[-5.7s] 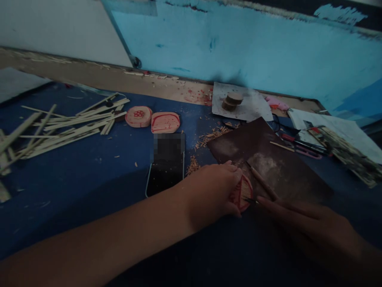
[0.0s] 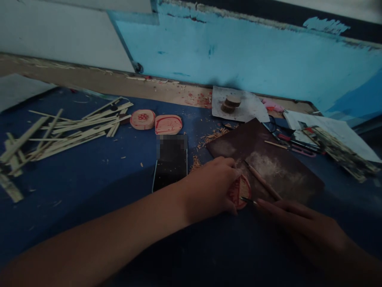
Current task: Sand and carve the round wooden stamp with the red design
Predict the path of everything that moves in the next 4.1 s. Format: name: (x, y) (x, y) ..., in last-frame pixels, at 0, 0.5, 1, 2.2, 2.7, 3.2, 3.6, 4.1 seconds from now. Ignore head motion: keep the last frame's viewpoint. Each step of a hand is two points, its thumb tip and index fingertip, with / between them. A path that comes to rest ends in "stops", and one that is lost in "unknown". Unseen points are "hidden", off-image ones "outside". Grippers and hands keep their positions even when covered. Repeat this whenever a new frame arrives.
round wooden stamp with red design: (241, 192) (242, 191) (242, 196) (241, 193) (239, 195) (238, 191) (236, 173) (234, 175)
wooden-handled carving knife: (270, 208) (272, 188) (276, 163) (259, 168) hidden hidden hidden hidden
left hand: (237, 216)/(244, 184) (245, 215)/(245, 180) (249, 195)/(244, 196) (241, 223)/(235, 183) (241, 217)/(241, 191) (239, 216)/(241, 184) (237, 195)/(246, 157) (245, 197)/(246, 167)

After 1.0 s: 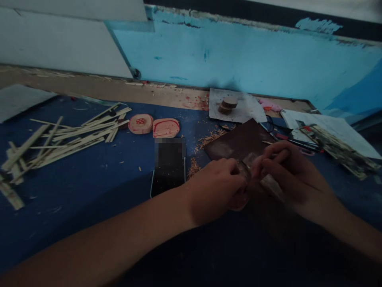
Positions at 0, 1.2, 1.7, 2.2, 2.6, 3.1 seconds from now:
round wooden stamp with red design: (241, 198) (239, 194) (237, 196) (236, 192) (233, 175) (232, 176)
wooden-handled carving knife: (272, 163) (254, 169) hidden hidden hidden hidden
left hand: (247, 196)/(242, 197) (240, 225)/(233, 184) (240, 219)/(239, 192) (238, 218)/(239, 185) (235, 196)/(243, 157) (242, 198)/(243, 168)
right hand: (263, 162)/(266, 160) (262, 144)/(274, 188) (238, 166)/(248, 202) (235, 142)/(252, 173) (268, 119)/(276, 158) (252, 136)/(255, 169)

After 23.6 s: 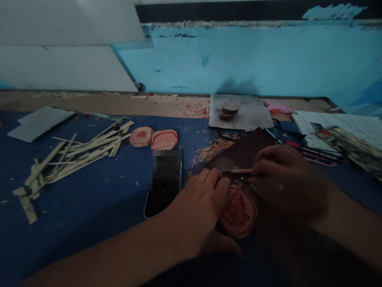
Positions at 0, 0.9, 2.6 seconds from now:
round wooden stamp with red design: (238, 211) (234, 171) (224, 188)
wooden-handled carving knife: (248, 171) hidden (256, 177)
wooden-handled carving chisel: (254, 189) (263, 187) hidden
left hand: (248, 258)/(232, 190) (223, 178)/(231, 156) (229, 213)/(228, 164)
right hand: (254, 180)/(253, 178) (252, 189)/(250, 193) unknown

